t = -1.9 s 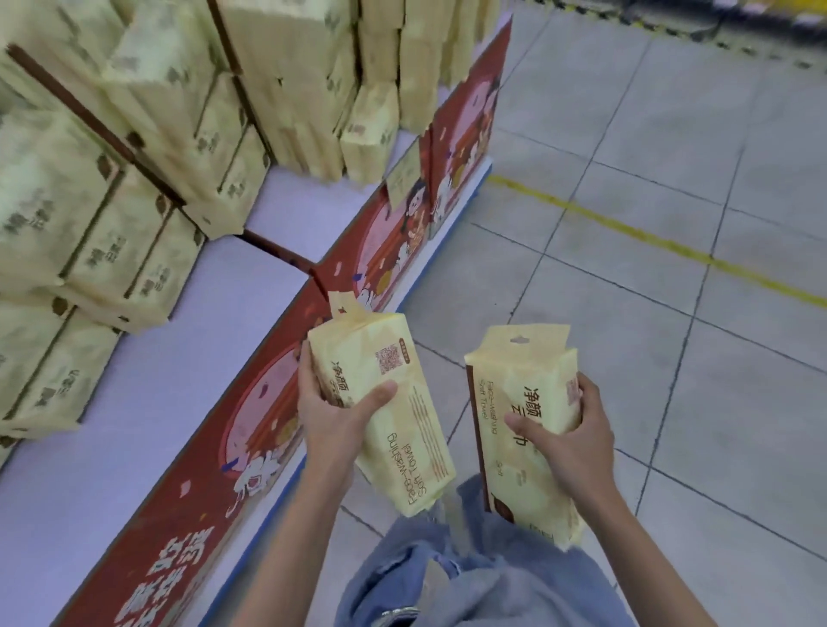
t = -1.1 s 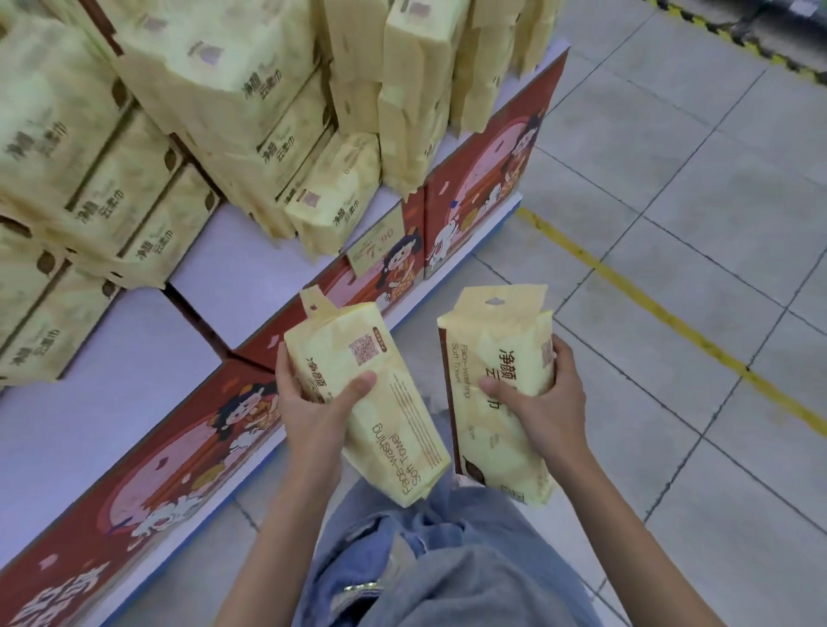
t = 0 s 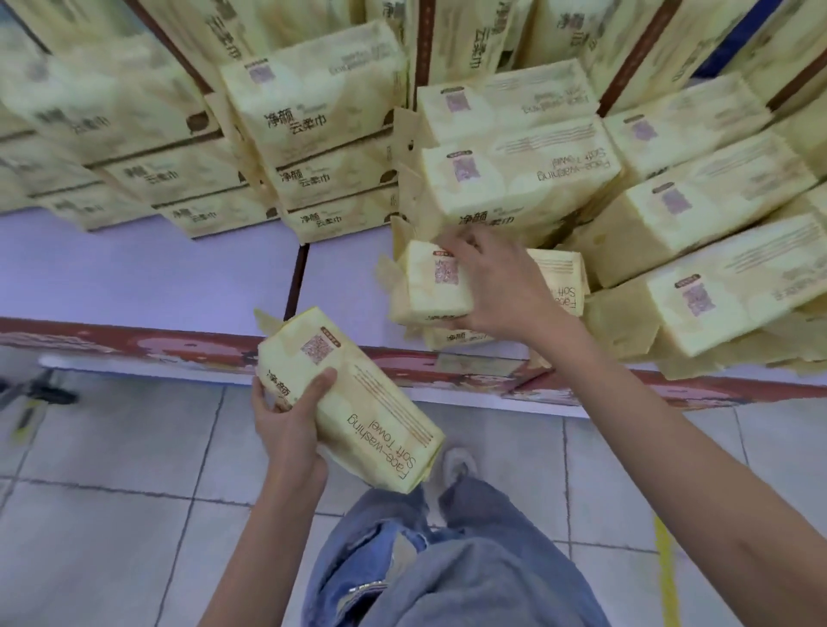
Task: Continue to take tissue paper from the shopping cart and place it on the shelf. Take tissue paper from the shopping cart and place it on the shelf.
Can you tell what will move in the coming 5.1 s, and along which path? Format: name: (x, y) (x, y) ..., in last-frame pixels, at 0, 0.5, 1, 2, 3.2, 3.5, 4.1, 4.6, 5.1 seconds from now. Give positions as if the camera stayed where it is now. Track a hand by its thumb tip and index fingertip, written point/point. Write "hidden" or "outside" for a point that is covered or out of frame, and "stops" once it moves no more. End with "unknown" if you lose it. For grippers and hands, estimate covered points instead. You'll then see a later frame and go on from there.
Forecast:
yellow soft towel pack: (351, 398) (376, 391) (375, 381) (422, 278) (527, 235) (531, 242) (535, 247) (535, 247) hidden
yellow soft towel pack: (491, 284) (498, 279) (496, 279) (508, 306) (508, 306) (508, 306) (508, 306) (508, 306) hidden
left hand: (332, 374)/(272, 364) (357, 367)/(295, 363) (352, 357)/(292, 358) (395, 269)/(370, 288) (481, 230)/(438, 279) (482, 266)/(434, 279) (434, 381)/(420, 362) (401, 521)/(386, 504) outside
right hand: (440, 327)/(439, 238) (477, 315)/(451, 267) (460, 269)/(458, 286) (539, 265)/(507, 262) (562, 232)/(577, 246) (555, 248)/(578, 262) (486, 364)/(491, 343) (477, 462)/(466, 430) outside/(326, 615)

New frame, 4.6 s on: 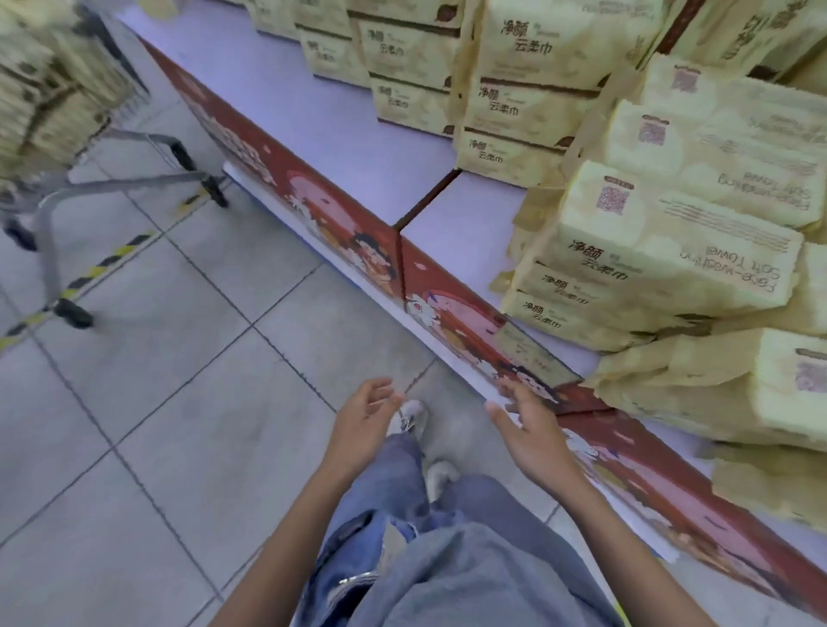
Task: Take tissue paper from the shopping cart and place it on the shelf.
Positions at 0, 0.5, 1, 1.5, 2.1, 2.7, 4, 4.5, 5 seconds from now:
left hand: (398, 394)/(395, 379) (227, 550)/(221, 540) (80, 405)/(83, 399) (5, 249)/(9, 250) outside outside outside outside outside
right hand: (486, 399)/(493, 376) (302, 445)/(304, 419) (171, 352)/(180, 336) (88, 218)/(99, 213) outside outside outside outside outside

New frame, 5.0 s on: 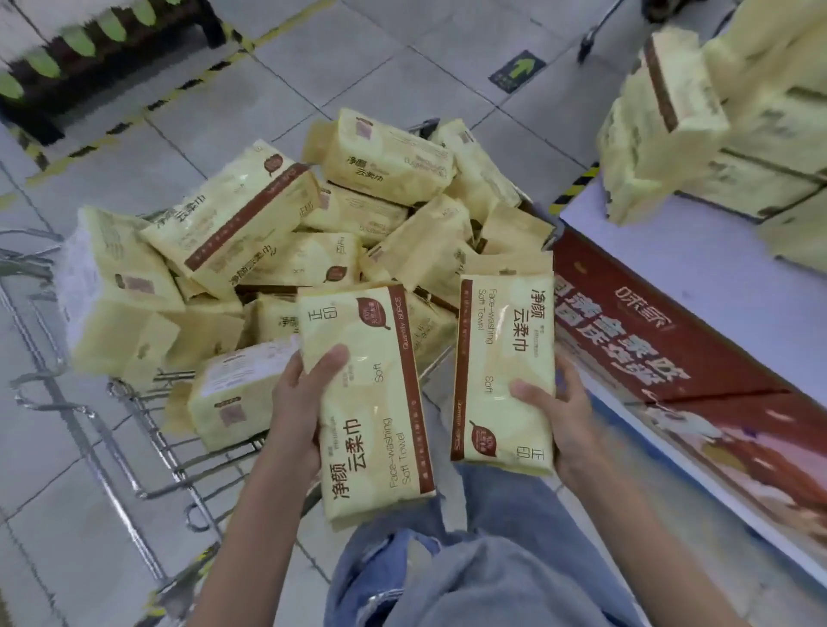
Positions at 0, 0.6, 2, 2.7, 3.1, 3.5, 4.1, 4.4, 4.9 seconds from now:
yellow soft towel pack: (367, 398) (608, 525) outside outside outside outside outside outside outside
yellow soft towel pack: (505, 368) outside outside outside outside outside outside outside outside
left hand: (349, 353)/(340, 343) (676, 514)/(627, 454) outside outside outside outside outside outside outside
right hand: (507, 393)/(533, 351) outside outside outside outside outside outside outside outside

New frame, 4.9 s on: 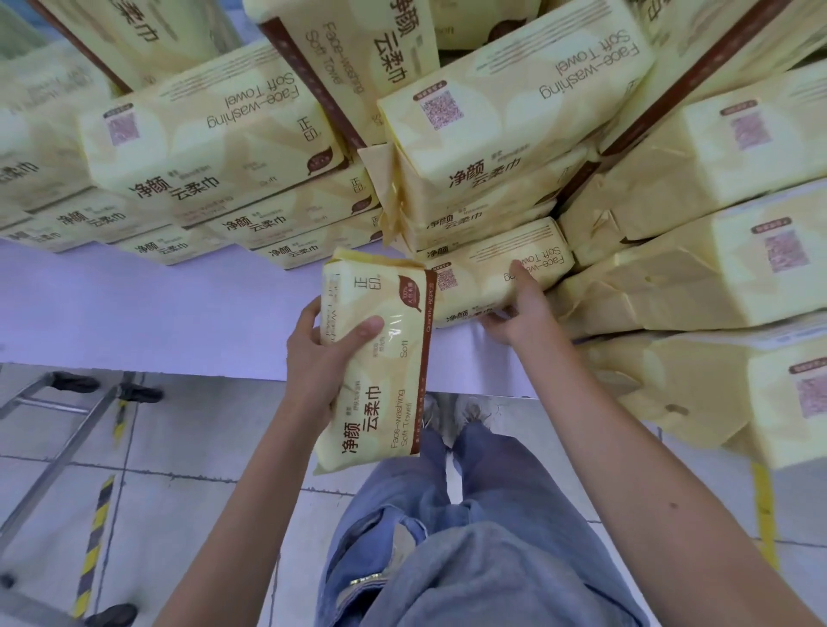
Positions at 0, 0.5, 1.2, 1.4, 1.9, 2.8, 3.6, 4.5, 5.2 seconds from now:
yellow soft towel pack: (375, 359) (412, 327) (481, 254) (499, 245) (475, 258) (475, 258) hidden hidden hidden
yellow soft towel pack: (491, 271) (482, 308) (482, 308) (482, 308) (482, 308) (482, 308) hidden hidden hidden
left hand: (383, 321)/(341, 298) (474, 313)/(417, 241) (405, 282)/(369, 272) (427, 272)/(387, 264) (370, 354)/(364, 332) outside outside outside outside
right hand: (503, 256)/(490, 279) (452, 245)/(484, 265) (543, 223)/(529, 242) (543, 222)/(545, 243) (474, 340)/(484, 326) (375, 576)/(362, 534) outside outside outside

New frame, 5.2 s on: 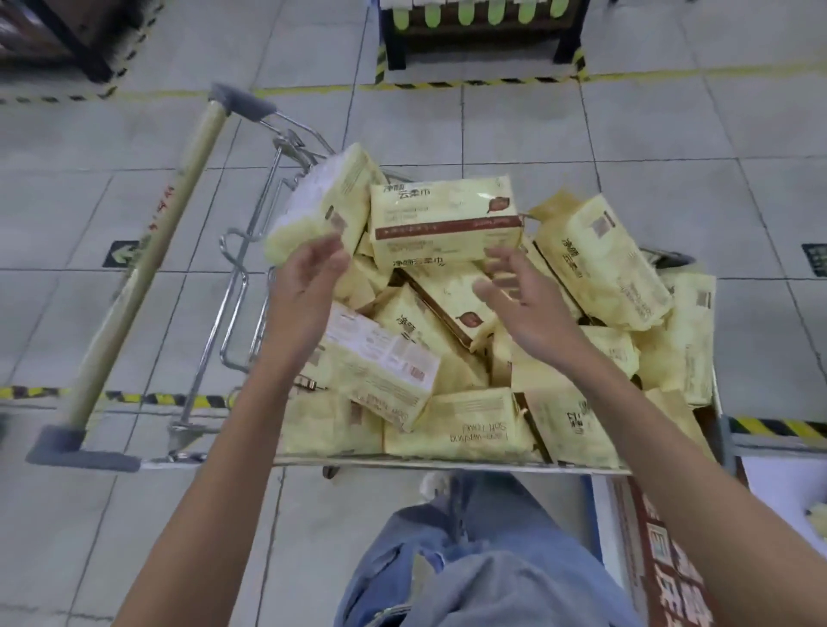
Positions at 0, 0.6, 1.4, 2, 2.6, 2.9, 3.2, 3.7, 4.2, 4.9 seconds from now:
yellow soft towel pack: (323, 207) (342, 209) (342, 191) (368, 350) (355, 450) (437, 575) outside outside outside hidden
yellow soft towel pack: (445, 222) (440, 220) (465, 184) (512, 362) (462, 599) outside outside outside outside hidden
left hand: (341, 253)/(343, 234) (350, 192)/(312, 179) (351, 185)/(299, 169) (363, 346)/(361, 343) (341, 454)/(369, 422) (425, 569)/(452, 551) outside outside outside unknown
right hand: (472, 277)/(481, 245) (435, 259)/(423, 180) (469, 222)/(501, 140) (497, 348)/(510, 329) (461, 597)/(476, 554) outside outside outside outside unknown

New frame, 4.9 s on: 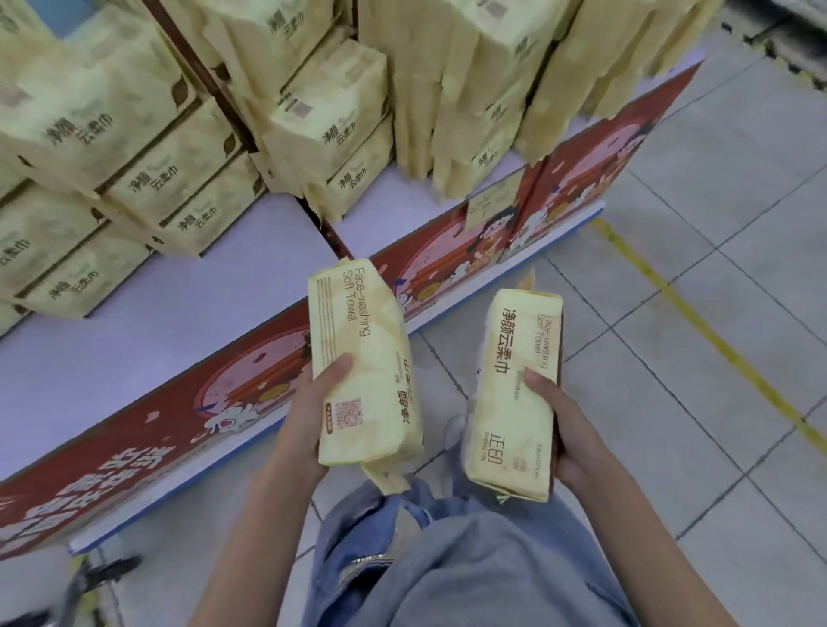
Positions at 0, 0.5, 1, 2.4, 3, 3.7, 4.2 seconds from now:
yellow soft towel pack: (364, 365) (308, 273) (260, 227) (340, 46) (337, 22) (330, 24) (330, 24)
yellow soft towel pack: (514, 393) (443, 225) (380, 152) (420, 154) (416, 155) (421, 173) (406, 214)
left hand: (357, 366)/(364, 355) (298, 266)/(306, 271) (243, 215)/(263, 231) (333, 15)/(322, 14) (345, 84)/(288, 30) (293, 52)/(236, 48) (350, 182)/(359, 205)
right hand: (518, 382)/(500, 375) (447, 206)/(431, 221) (387, 137)/(373, 143) (423, 134)/(406, 156) (418, 136)/(404, 159) (409, 160)/(401, 178) (388, 210)/(373, 205)

